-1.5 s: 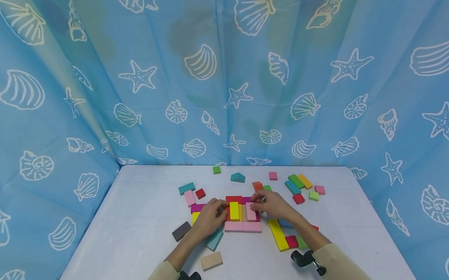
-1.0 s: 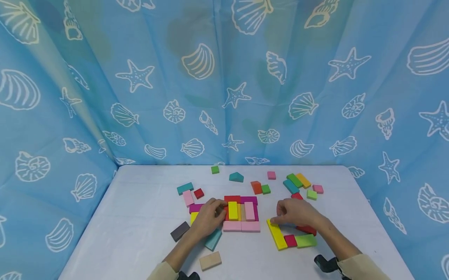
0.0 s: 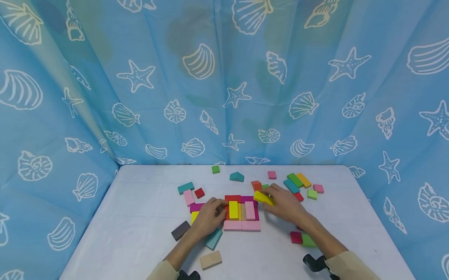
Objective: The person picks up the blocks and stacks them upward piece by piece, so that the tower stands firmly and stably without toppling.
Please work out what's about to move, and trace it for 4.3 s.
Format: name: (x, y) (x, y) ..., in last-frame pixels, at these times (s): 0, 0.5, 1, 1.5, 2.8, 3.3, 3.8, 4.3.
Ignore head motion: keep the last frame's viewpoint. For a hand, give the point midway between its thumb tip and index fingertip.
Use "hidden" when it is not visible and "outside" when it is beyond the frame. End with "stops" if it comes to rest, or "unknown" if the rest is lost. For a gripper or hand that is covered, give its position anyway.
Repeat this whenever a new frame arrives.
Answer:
long yellow block: (265, 199) (241, 203) stops
left hand: (232, 206) (232, 206) (233, 206) (232, 206) (232, 205) (232, 205) (232, 205) (212, 207)
right hand: (262, 199) (239, 203) (238, 202) (243, 198) (255, 201) (258, 210) stops

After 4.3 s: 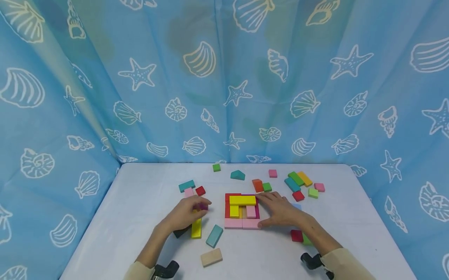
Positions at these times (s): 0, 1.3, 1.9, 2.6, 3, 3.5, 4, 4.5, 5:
long yellow block: (196, 227) (214, 213) (242, 211) stops
left hand: (213, 205) (213, 210) (240, 208) (242, 207) (243, 201) (244, 202) (244, 202) (212, 194) (208, 201)

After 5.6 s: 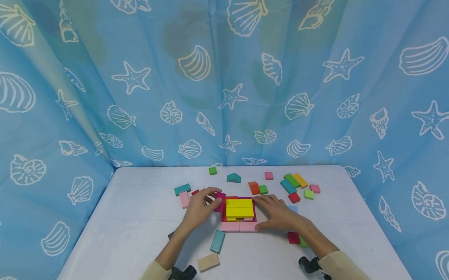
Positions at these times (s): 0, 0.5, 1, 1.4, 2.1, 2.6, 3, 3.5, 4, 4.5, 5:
magenta block: (219, 202) (235, 204) stops
pink block: (184, 200) (184, 200) (184, 200) (184, 200) (184, 200) (186, 199) (191, 200) (205, 195) (244, 202) stops
left hand: (225, 194) (238, 196) (238, 197) (238, 197) (199, 192) (192, 194) (197, 194) (212, 192) (249, 196) stops

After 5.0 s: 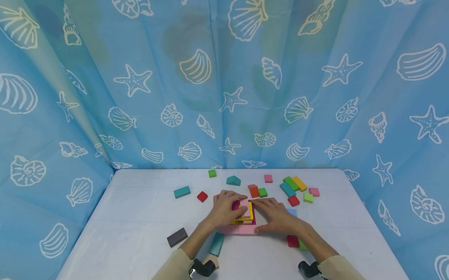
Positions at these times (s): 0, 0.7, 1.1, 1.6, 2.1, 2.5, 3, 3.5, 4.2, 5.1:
teal block: (182, 192) (182, 192) (182, 192) (184, 191) (183, 192) (197, 188) (238, 199) stops
left hand: (250, 201) (249, 201) (244, 197) (196, 189) (185, 190) (199, 188) (238, 199) (238, 199) (239, 199) (219, 223)

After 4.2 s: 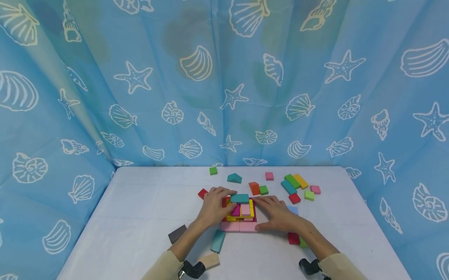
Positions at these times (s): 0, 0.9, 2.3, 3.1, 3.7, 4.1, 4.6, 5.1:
teal block: (218, 241) (218, 241) (230, 230) (240, 208) stops
left hand: (240, 197) (220, 220) (232, 226) (241, 206) (243, 206) (243, 205) (243, 205) (236, 202)

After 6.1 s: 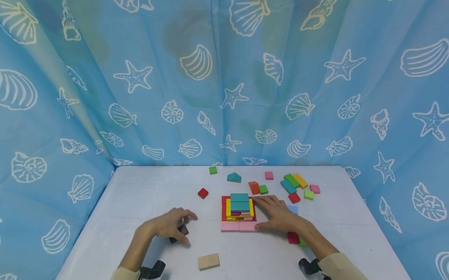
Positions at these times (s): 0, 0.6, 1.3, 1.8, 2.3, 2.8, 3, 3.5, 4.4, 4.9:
dark brown block: (180, 233) (180, 225) (224, 197) (239, 195) stops
left hand: (198, 226) (192, 222) (233, 194) (246, 193) (247, 194) (247, 194) (248, 194) (244, 193) (228, 212) (228, 212)

